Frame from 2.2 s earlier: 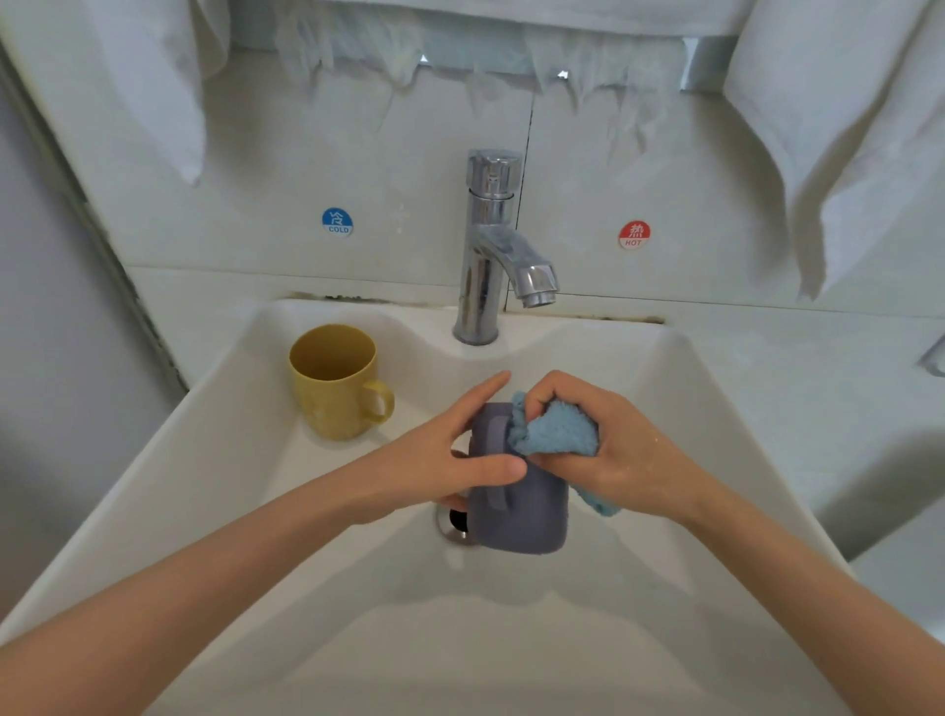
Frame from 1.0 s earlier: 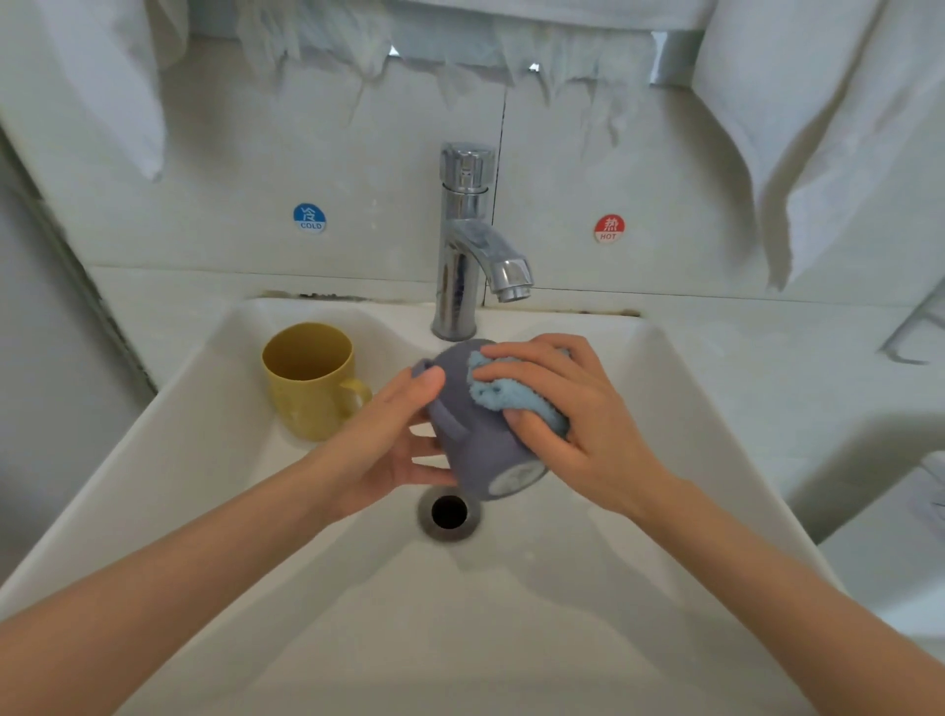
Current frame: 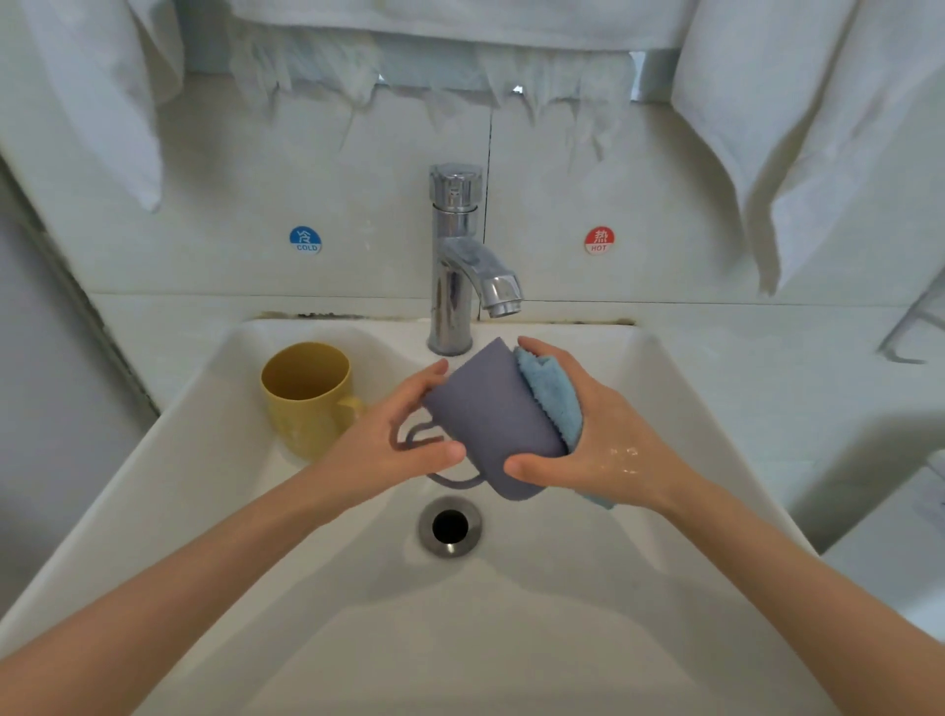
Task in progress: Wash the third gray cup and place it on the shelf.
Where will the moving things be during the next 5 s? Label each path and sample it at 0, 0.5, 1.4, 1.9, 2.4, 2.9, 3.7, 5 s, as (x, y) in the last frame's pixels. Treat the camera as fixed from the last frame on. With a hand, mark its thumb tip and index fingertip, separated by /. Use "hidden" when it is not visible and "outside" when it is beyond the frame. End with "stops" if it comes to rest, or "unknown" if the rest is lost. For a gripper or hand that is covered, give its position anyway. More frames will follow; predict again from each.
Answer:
gray-purple mug: (498, 418) (483, 445) (516, 467) (513, 438) (501, 445) (517, 468) (521, 437) (488, 443)
blue cloth: (557, 406) (488, 430) (568, 450) (591, 451) (541, 420) (580, 472) (586, 431) (584, 452)
left hand: (477, 453)/(461, 368) (491, 447)/(500, 433) (490, 470)/(494, 472) (484, 465)/(500, 407) (490, 445)/(501, 443) (495, 458)/(497, 479) (495, 465)/(520, 453) (479, 429)/(490, 423)
right hand: (504, 468)/(510, 335) (462, 454)/(452, 375) (519, 363)/(481, 369) (507, 467)/(501, 391) (512, 395)/(501, 347) (526, 385)/(500, 416) (536, 369)/(518, 339) (547, 394)/(505, 361)

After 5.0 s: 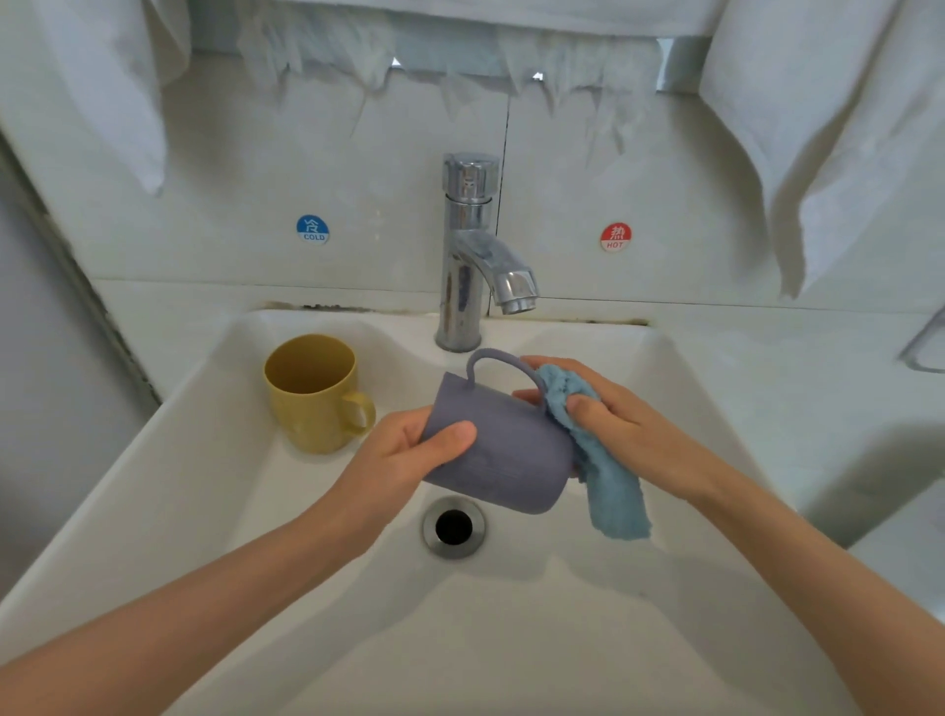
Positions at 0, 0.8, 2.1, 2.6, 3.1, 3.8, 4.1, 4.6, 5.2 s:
gray-purple mug: (498, 446) (530, 561) (487, 471) (479, 443) (538, 473) (675, 498) (677, 500) (668, 474) (912, 209)
blue cloth: (598, 458) (542, 450) (607, 503) (575, 453) (649, 401) (707, 426) (693, 418) (703, 435) (703, 435)
left hand: (489, 431)/(501, 425) (504, 518)/(519, 538) (469, 425)/(487, 439) (458, 408)/(474, 424) (523, 424)/(534, 446) (658, 442)/(633, 467) (667, 446)/(628, 469) (670, 451)/(598, 450) (842, 286)/(821, 124)
right hand: (561, 396)/(518, 360) (537, 431)/(500, 430) (545, 433)/(533, 435) (570, 381)/(557, 392) (678, 316)/(658, 328) (771, 426)/(754, 399) (686, 431)/(708, 377) (703, 378)/(693, 354) (906, 247)/(769, 236)

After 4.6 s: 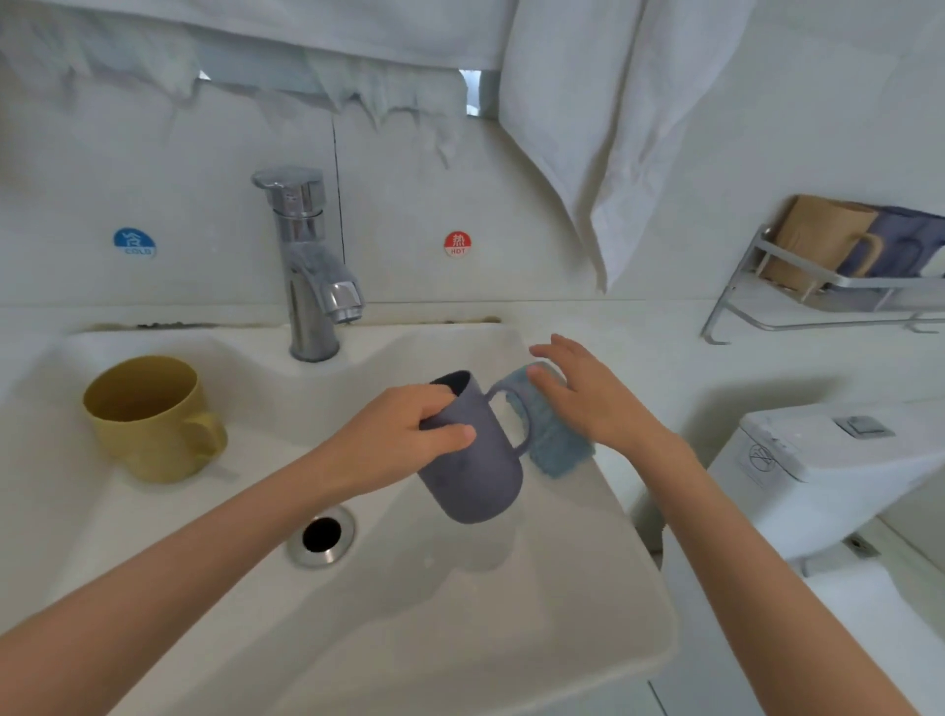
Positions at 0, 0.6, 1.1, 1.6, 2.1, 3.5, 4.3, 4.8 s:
gray-purple mug: (468, 450) (574, 230) outside outside outside outside outside hidden
left hand: (479, 431)/(432, 438) (560, 287)/(549, 158) (909, 296)/(830, 204) outside outside outside/(938, 212) (927, 301)/outside (825, 506)/(811, 491)
right hand: (527, 365)/(525, 345) (585, 257)/(538, 245) (933, 310)/(887, 222) outside outside outside/(943, 227) outside (922, 475)/(887, 411)

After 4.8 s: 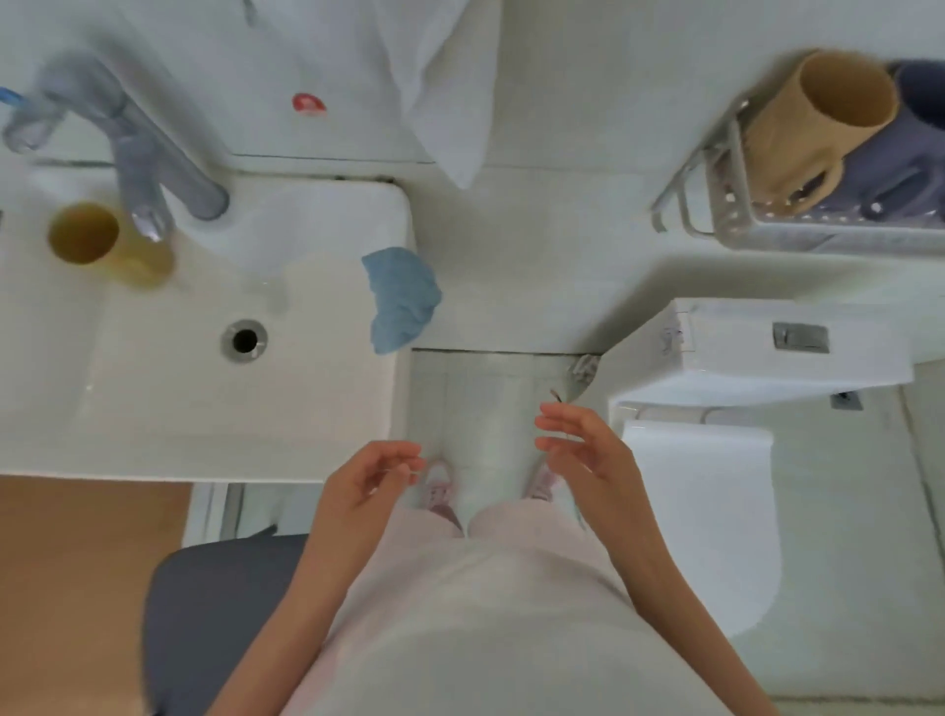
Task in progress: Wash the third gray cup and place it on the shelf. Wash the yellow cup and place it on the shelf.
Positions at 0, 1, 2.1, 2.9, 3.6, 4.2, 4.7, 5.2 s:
yellow mug: (108, 244) (108, 244) (108, 244) (125, 306) (205, 296) (212, 282) stops
chrome faucet handle: (59, 97) (59, 97) (59, 97) (59, 97) (59, 97) (48, 102) (45, 99) (40, 95)
left hand: (410, 466)/(421, 452) (259, 552)/(267, 533) (89, 291)/(40, 212) (83, 273)/(96, 260) (157, 265)/(173, 279) (160, 261)/(181, 269) stops
right hand: (557, 453)/(538, 413) (404, 497)/(365, 472) (133, 286)/(131, 247) (158, 286)/(146, 291) (100, 223)/(78, 237) outside outside outside

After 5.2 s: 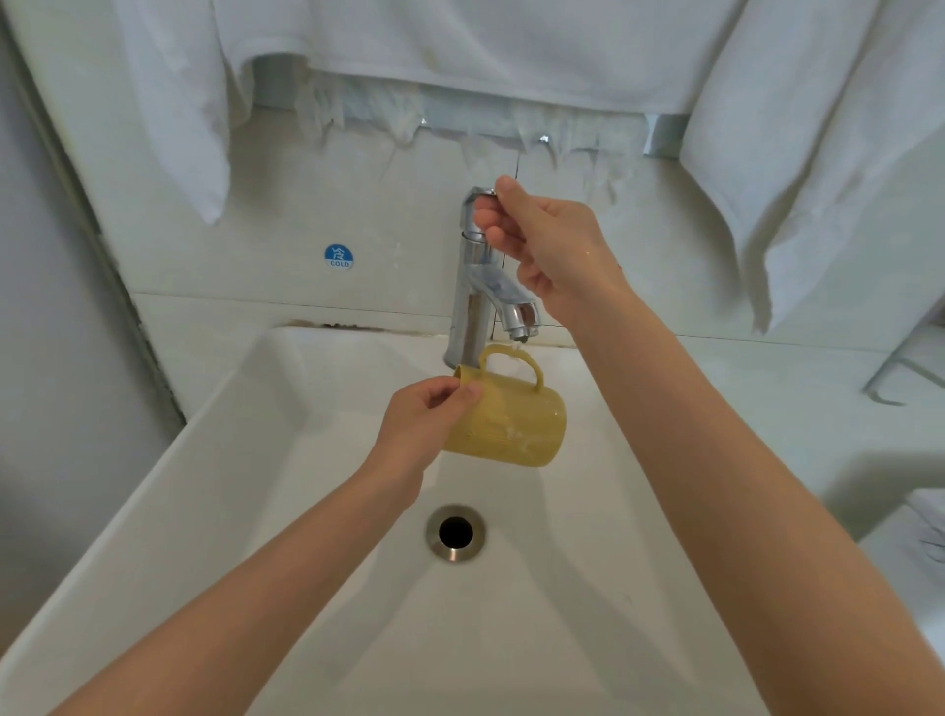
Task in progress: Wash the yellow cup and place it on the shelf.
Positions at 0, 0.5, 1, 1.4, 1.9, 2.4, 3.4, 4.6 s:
yellow mug: (506, 418) (506, 422) (503, 431) (508, 439) (503, 443) (491, 433) (492, 444) (502, 440)
left hand: (476, 383)/(485, 394) (479, 392)/(487, 398) (471, 401)/(483, 406) (488, 420)/(503, 413) (491, 442)/(514, 420) (498, 459)/(501, 418) (486, 432)/(504, 418) (459, 419)/(484, 416)
right hand: (494, 177)/(475, 206) (497, 175)/(476, 207) (575, 265)/(541, 284) (556, 436)/(542, 372) (511, 477)/(475, 410) (504, 478)/(486, 399) (494, 464)/(515, 386) (480, 518)/(453, 427)

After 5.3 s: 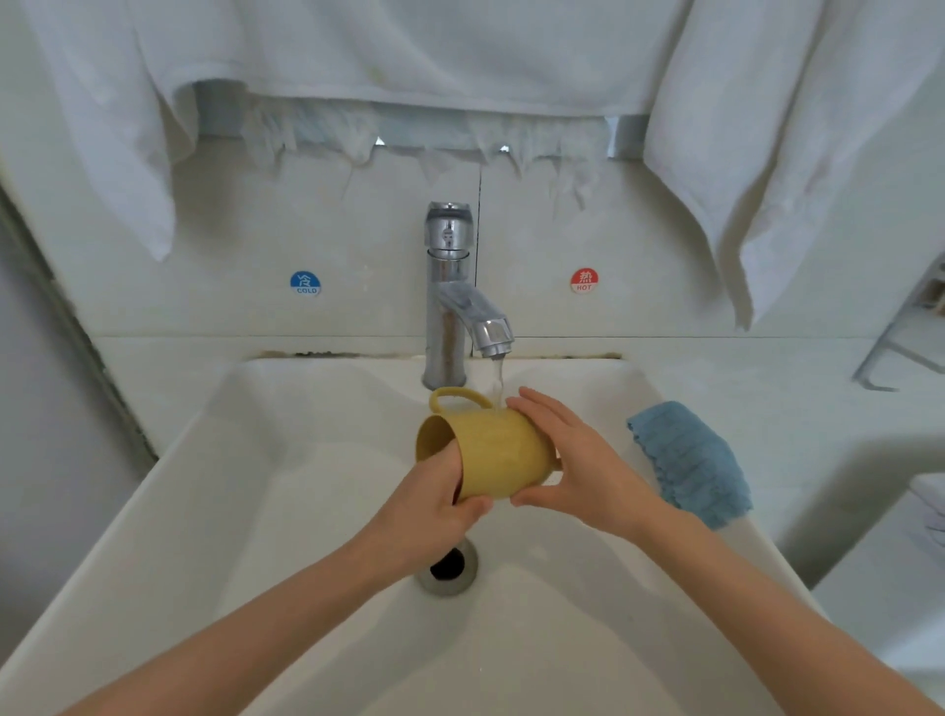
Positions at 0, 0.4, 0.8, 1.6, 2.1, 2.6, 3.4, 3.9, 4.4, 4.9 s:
yellow mug: (487, 452) (474, 453) (466, 458) (466, 460) (472, 472) (478, 455) (473, 457) (471, 453) (476, 463) (472, 471)
left hand: (493, 489)/(502, 416) (482, 484)/(497, 430) (478, 484)/(493, 437) (475, 486)/(481, 426) (478, 485)/(483, 435) (473, 490)/(483, 426) (478, 490)/(493, 443) (481, 477)/(492, 430) (487, 480)/(499, 437) (473, 473)/(491, 437)
right hand: (504, 498)/(503, 393) (486, 511)/(443, 418) (465, 502)/(466, 413) (495, 500)/(498, 408) (495, 533)/(488, 407) (516, 488)/(507, 397) (445, 528)/(450, 404) (434, 537)/(437, 409) (440, 544)/(436, 419) (454, 531)/(456, 416)

